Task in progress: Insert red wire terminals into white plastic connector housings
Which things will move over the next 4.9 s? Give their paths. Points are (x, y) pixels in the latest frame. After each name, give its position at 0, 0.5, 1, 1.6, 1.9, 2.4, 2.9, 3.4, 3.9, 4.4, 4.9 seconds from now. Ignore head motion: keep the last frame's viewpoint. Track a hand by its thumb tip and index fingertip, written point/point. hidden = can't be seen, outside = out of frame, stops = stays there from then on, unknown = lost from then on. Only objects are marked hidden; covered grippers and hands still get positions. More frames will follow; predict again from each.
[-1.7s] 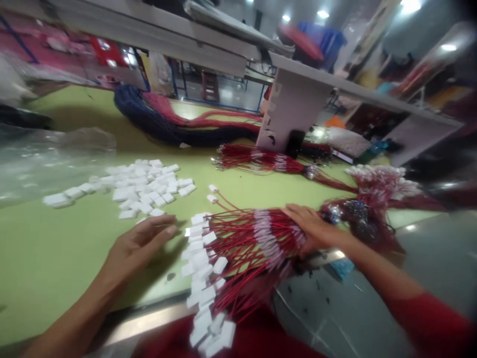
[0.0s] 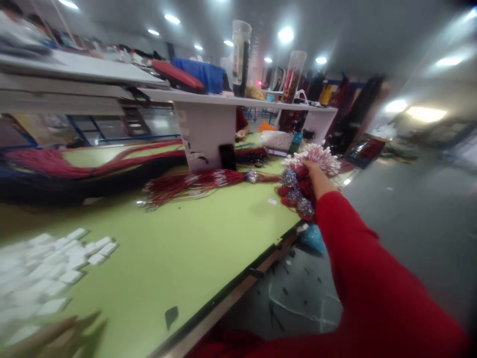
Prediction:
red wire bundle with bare metal terminals: (201, 183) (201, 183) (205, 198) (211, 220) (211, 229) (214, 233) stops
pile of white plastic connector housings: (41, 273) (41, 273) (41, 273) (41, 273) (41, 273) (41, 273) (41, 273) (41, 273) (48, 290) (31, 308) outside
loose red wire: hidden hidden hidden hidden (172, 220) (167, 216) (166, 207) (147, 225) (145, 239) (152, 220) (147, 247)
thin black wire: hidden hidden hidden hidden (120, 214) (120, 214) (150, 193) (153, 194) (119, 208) stops

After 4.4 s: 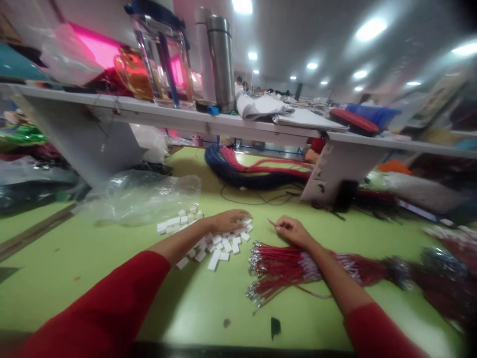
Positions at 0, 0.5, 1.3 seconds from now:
pile of white plastic connector housings: (212, 241) (200, 243) (197, 249)
loose red wire: (274, 224) (269, 245) (283, 239)
left hand: (247, 224)/(252, 215) (240, 254)/(246, 249) (253, 280)/(257, 277)
right hand: (276, 228)/(277, 230) (274, 252)/(274, 253) (276, 286)/(279, 286)

